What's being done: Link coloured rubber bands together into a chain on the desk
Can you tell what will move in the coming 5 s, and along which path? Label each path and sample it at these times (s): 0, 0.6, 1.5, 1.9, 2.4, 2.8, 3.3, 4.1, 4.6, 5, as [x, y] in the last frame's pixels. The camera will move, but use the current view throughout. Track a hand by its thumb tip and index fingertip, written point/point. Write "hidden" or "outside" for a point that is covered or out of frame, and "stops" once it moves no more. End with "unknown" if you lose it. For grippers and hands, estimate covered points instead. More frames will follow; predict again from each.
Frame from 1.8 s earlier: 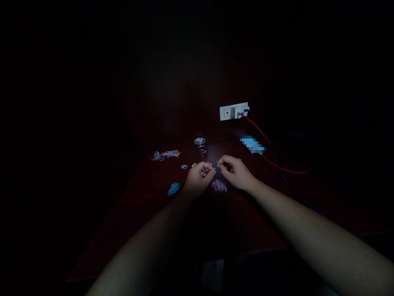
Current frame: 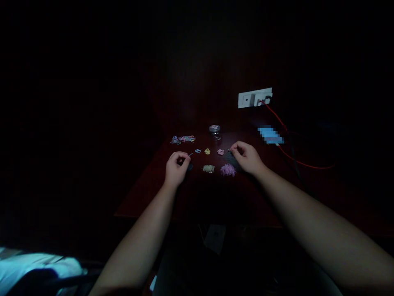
blue rubber band: [191, 155] [184, 168] [195, 163] hidden hidden hidden hidden hidden hidden hidden
yellowish translucent rubber band: hidden hidden hidden hidden hidden hidden [218, 142] [225, 151] stops
left hand: [189, 158]/[189, 158] [182, 169]/[183, 168] [195, 162]/[195, 161] [189, 147]/[191, 145] [194, 144]/[194, 144] [191, 144]/[189, 146] [215, 143]/[211, 138] [223, 155]/[223, 149] stops
right hand: [232, 150]/[231, 152] [230, 153]/[229, 156] [230, 153]/[229, 156] [228, 154]/[228, 158] [227, 156]/[227, 159] [227, 156]/[228, 159] [227, 153]/[226, 151] [228, 152]/[227, 152] stops

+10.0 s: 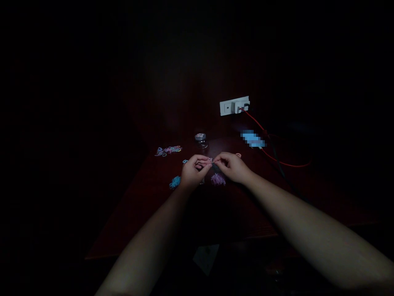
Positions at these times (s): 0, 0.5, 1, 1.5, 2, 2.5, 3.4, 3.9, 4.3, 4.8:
yellowish translucent rubber band: [212, 163] [212, 163] [213, 163] [213, 166] [213, 164] [209, 165] [209, 165] [200, 175] hidden hidden
left hand: [211, 165]/[208, 159] [210, 165]/[207, 161] [213, 165]/[208, 161] [211, 167]/[209, 162] [211, 167]/[210, 161] [209, 167]/[209, 161] [209, 166]/[210, 166] [198, 176]/[201, 175] [194, 169]/[198, 165] [170, 163]/[170, 159]

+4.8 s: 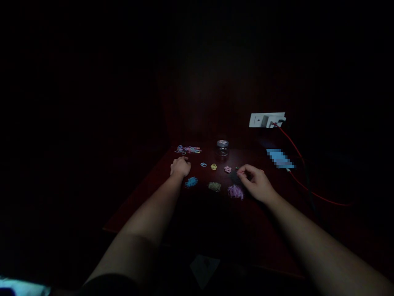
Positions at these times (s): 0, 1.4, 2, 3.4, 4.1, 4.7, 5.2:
left hand: [187, 162]/[187, 159] [189, 154]/[190, 153] [191, 157]/[191, 155] [189, 164]/[189, 162] [193, 161]/[191, 160] [194, 162]/[193, 161] [189, 159]/[188, 160]
right hand: [239, 174]/[238, 176] [241, 172]/[240, 171] [241, 173]/[240, 171] [248, 169]/[248, 171] [246, 171]/[244, 172] stops

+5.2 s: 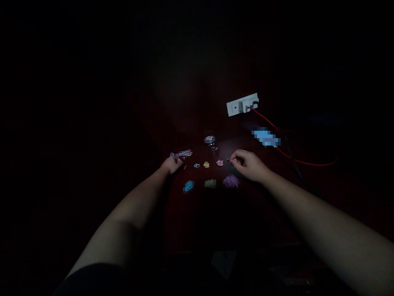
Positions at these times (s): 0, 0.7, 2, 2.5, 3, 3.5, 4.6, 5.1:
purple rubber band: hidden hidden hidden hidden hidden [178, 158] [224, 165] [223, 162]
left hand: [182, 163]/[182, 165] [184, 158]/[185, 158] [221, 167]/[222, 169] [217, 165]/[219, 167] [198, 165]/[197, 165] [180, 160]/[180, 162] [222, 167]/[223, 166] [218, 164]/[220, 165]
right hand: [232, 161]/[231, 163] [231, 162]/[231, 165] [220, 166]/[219, 166] [222, 164]/[217, 164] [222, 163]/[218, 163] [222, 164]/[218, 163] [226, 165]/[226, 166] [228, 163]/[228, 165]

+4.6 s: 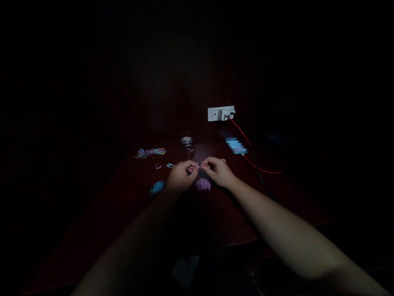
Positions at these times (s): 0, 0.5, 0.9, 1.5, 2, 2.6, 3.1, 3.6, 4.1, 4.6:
purple rubber band: [200, 166] [199, 164] [198, 169] [199, 167] [199, 166] [199, 167] [203, 178] hidden hidden hidden
left hand: [198, 169]/[199, 168] [194, 165]/[196, 166] [197, 168]/[197, 170] [197, 168]/[196, 171] [197, 168]/[196, 171] [197, 169]/[196, 172] [201, 178]/[204, 178] [187, 167]/[190, 163] [157, 169]/[155, 168] [158, 166]/[158, 167]
right hand: [202, 167]/[201, 168] [204, 165]/[203, 167] [199, 171]/[198, 166] [201, 167]/[201, 169] [201, 166]/[201, 168] [203, 164]/[203, 168] [210, 156]/[210, 160] [212, 156]/[210, 159] [209, 158]/[209, 160] [209, 158]/[209, 159]

